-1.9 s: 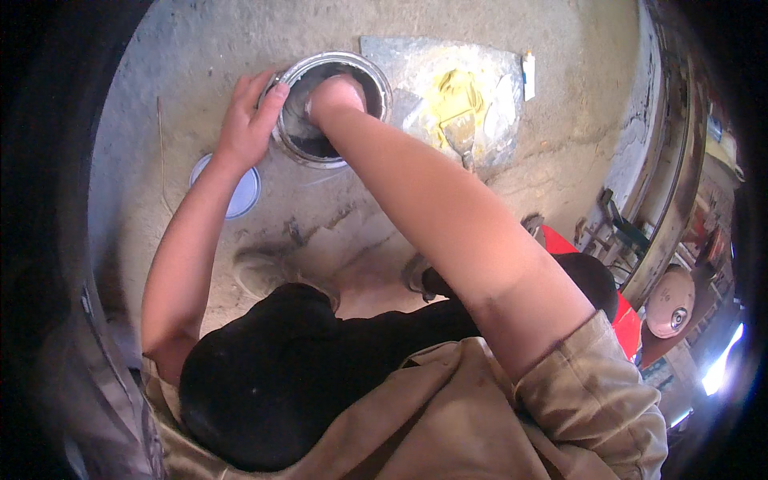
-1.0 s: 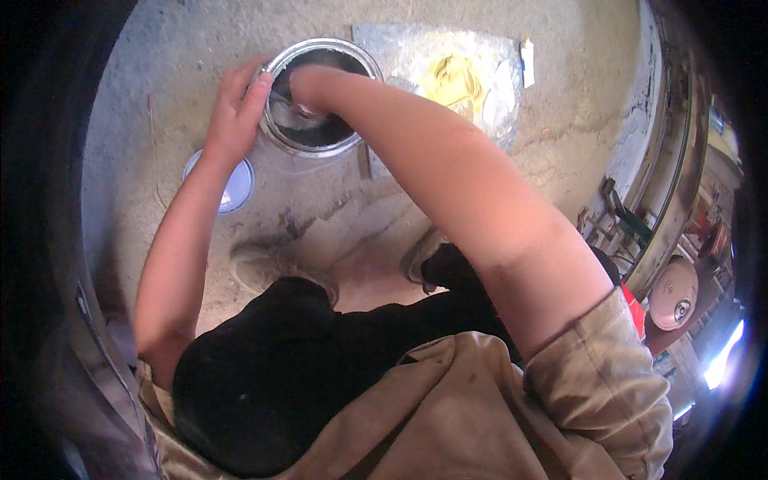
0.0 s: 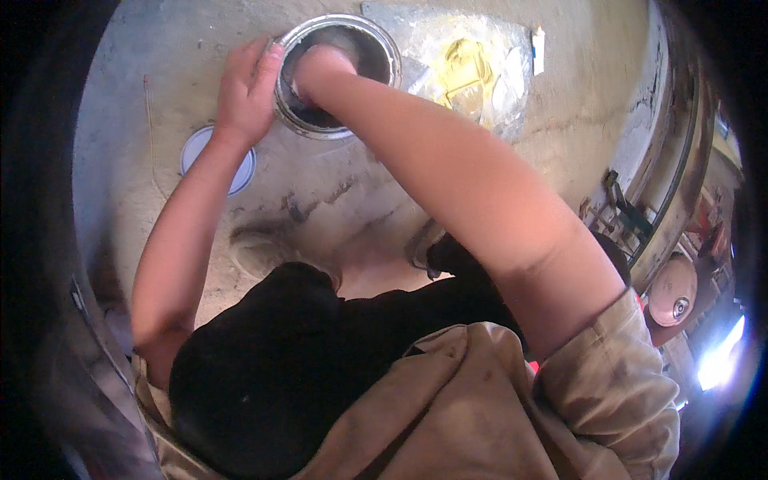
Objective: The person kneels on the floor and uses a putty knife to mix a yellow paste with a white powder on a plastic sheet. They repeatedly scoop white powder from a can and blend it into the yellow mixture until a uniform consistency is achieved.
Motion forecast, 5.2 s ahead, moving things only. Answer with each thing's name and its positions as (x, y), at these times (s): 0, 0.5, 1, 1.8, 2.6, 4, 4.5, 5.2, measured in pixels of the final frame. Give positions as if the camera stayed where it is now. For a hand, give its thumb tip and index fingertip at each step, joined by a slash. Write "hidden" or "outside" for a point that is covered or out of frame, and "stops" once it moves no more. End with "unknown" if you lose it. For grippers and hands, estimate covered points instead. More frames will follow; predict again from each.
flat metal scraper blade: (297, 98) (293, 99) (294, 85) (298, 97) (306, 92) (321, 99) (320, 97) (417, 95)
right hand: (305, 94)/(308, 83) (285, 70)/(287, 78) (301, 90)/(305, 81) (300, 101)/(310, 88) (295, 74)/(303, 65) (293, 70)/(293, 65) (328, 80)/(323, 73) (422, 92)/(422, 74)

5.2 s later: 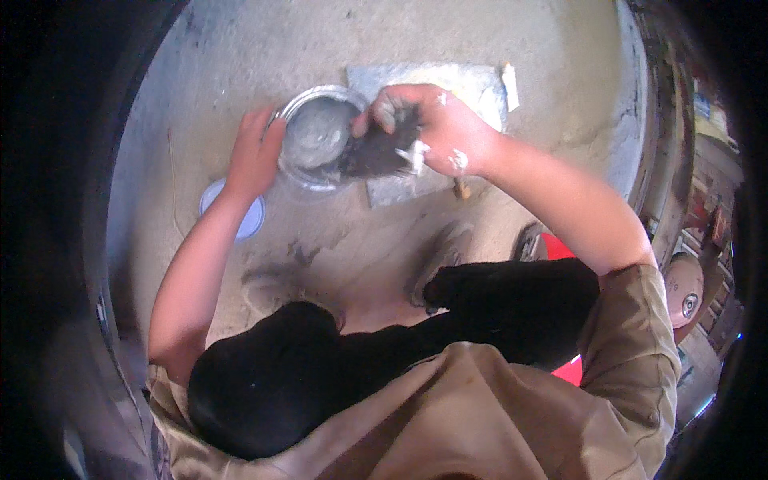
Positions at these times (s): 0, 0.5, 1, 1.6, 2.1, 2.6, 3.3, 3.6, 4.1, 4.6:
blue metal filler can: (319, 137) (301, 146) (267, 146) (261, 145) (259, 142) (262, 142) (266, 141) (273, 142) stops
flat metal scraper blade: (382, 149) (522, 137) (504, 149) (466, 138) (490, 112) (469, 128) (476, 113) (479, 138) (498, 121) (469, 153)
left hand: (278, 123)/(271, 106) (245, 132)/(243, 121) (214, 139)/(204, 132) (210, 138)/(203, 135) (207, 137)/(201, 131) unknown
right hand: (385, 146)/(384, 131) (524, 147)/(521, 131) (504, 160)/(508, 160) (462, 158)/(463, 152) (495, 130)/(494, 126) (478, 146)/(476, 140) (475, 136)/(472, 129) (491, 151)/(488, 143) (502, 141)/(505, 134) (471, 171)/(471, 163)

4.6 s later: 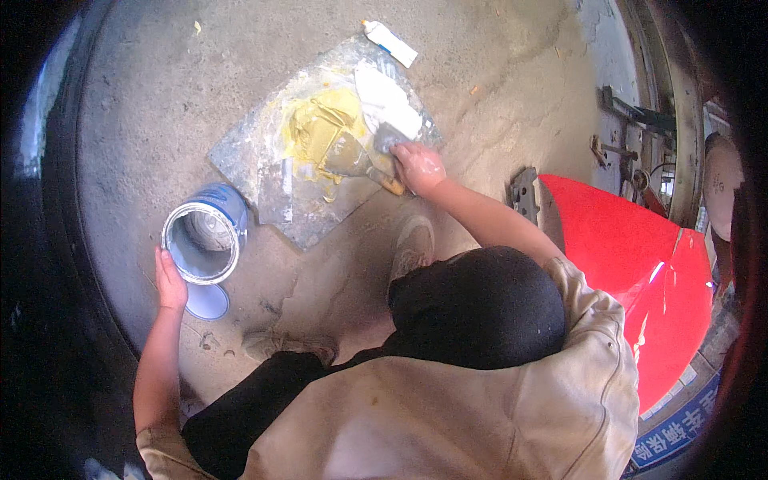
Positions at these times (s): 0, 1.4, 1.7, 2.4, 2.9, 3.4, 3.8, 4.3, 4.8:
flat metal scraper blade: (389, 139) (286, 165) (274, 162) (275, 148) (270, 141) (249, 136) (224, 131) (222, 139) (282, 127)
flat metal scraper blade: (275, 193) (275, 193) (275, 193) (275, 193) (275, 193) (275, 193) (238, 172) (240, 192) (336, 136)
wooden-handled putty knife: (361, 163) (363, 163) (371, 159) (390, 141) (382, 145) hidden hidden hidden hidden
left hand: (165, 252)/(160, 245) (297, 193)/(295, 209) (285, 191)/(283, 206) (276, 180)/(275, 191) (267, 177)/(273, 188) (243, 173)/(251, 186) (214, 180)/(222, 190) (215, 185)/(227, 194) (276, 161)/(275, 180)
right hand: (400, 157)/(398, 147) (392, 189)/(392, 165) (398, 181)/(412, 166) (410, 169)/(415, 166) (405, 171)/(409, 151) (359, 184)/(356, 164) (262, 209)/(261, 203) (267, 224)/(265, 219) (359, 150)/(352, 140)

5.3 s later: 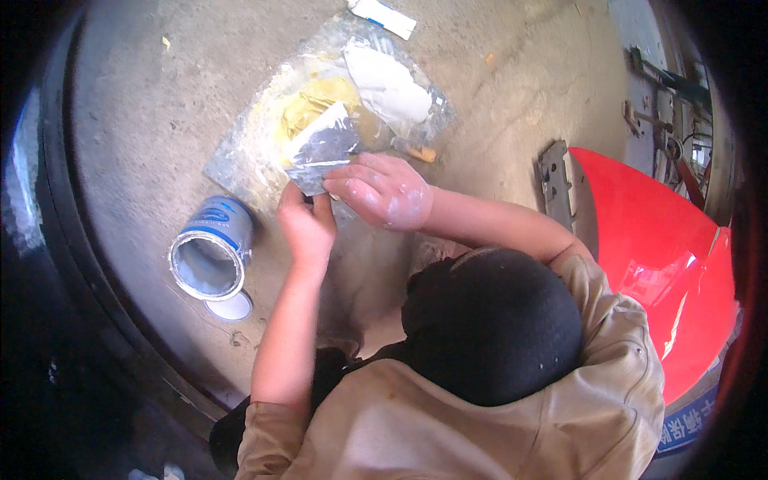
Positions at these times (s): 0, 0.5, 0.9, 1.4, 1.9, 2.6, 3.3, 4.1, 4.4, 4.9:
flat metal scraper blade: (322, 142) (311, 137) (292, 162) (288, 152) (258, 154) (268, 150) (295, 139) (259, 144) (300, 160) (287, 144)
flat metal scraper blade: (318, 175) (302, 171) (295, 152) (304, 116) (375, 71) (367, 59) (292, 171) (362, 78) (357, 81) (305, 213)
left hand: (318, 186)/(318, 178) (317, 188)/(313, 200) (305, 189)/(304, 202) (292, 195)/(296, 206) (260, 192)/(270, 206) (268, 191)/(276, 203) (300, 187)/(307, 195) (259, 187)/(268, 196) (265, 197)/(261, 183) (271, 188)/(270, 173)
right hand: (350, 198)/(333, 185) (329, 193)/(318, 178) (327, 171)/(317, 160) (332, 130)/(326, 120) (380, 54)/(391, 55) (368, 44)/(387, 38) (335, 183)/(321, 175) (367, 62)/(383, 59) (383, 84)/(388, 72) (369, 211)/(341, 210)

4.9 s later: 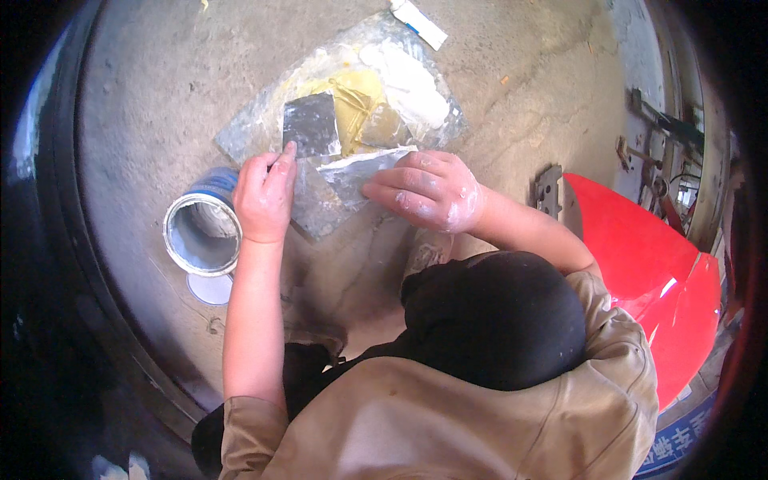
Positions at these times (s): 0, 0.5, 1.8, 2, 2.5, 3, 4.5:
flat metal scraper blade: (311, 125) (315, 124) (330, 144) (297, 128) (234, 111) (198, 108) (198, 108)
flat metal scraper blade: (360, 173) (360, 170) (381, 115) (392, 102) (380, 112) (392, 127) (391, 164)
left hand: (290, 164)/(294, 146) (293, 163)/(298, 148) (291, 175)/(300, 163) (267, 165)/(268, 150) (200, 117)/(202, 135) (161, 214)/(163, 213) (236, 301)/(204, 262)
right hand: (394, 196)/(373, 188) (395, 195)/(372, 187) (392, 123)/(390, 112) (407, 112)/(407, 101) (398, 121)/(398, 110) (413, 131)/(413, 120) (410, 168)/(411, 157)

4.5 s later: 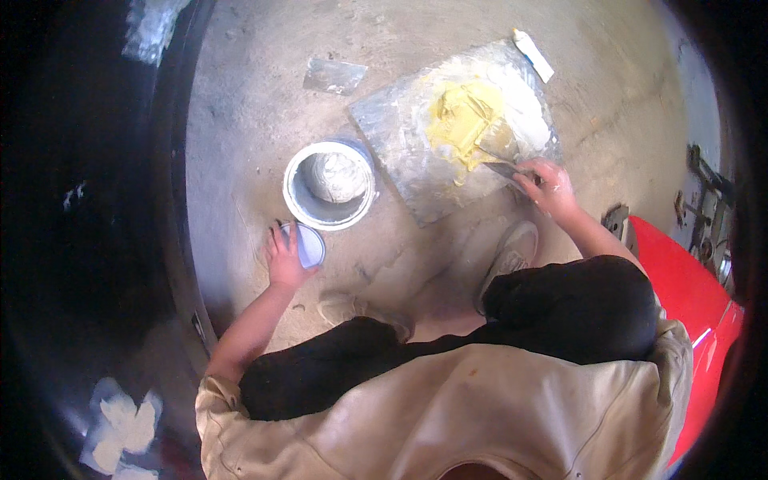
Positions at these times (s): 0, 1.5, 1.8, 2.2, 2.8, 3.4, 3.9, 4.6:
round can lid: (300, 246) (332, 183) stops
flat metal scraper blade: (503, 170) (489, 146) (495, 154) (489, 159) (444, 150) (431, 126) (436, 116) (446, 119)
wooden-handled putty knife: (504, 150) (504, 150) (504, 150) (504, 150) (503, 151) (527, 161) (514, 165) (506, 161)
left hand: (313, 270)/(293, 224) (365, 227)/(362, 162) (471, 235)/(461, 213) (475, 177)/(466, 166) (433, 156)/(432, 161) (427, 139)/(422, 139) (433, 133)/(430, 133) (446, 141)/(443, 142)
right hand: (519, 178)/(521, 168) (501, 155)/(506, 149) (504, 150)/(508, 153) (503, 162)/(504, 159) (523, 177)/(527, 163) (542, 188)/(543, 164) (534, 192)/(531, 171) (527, 191)/(524, 169)

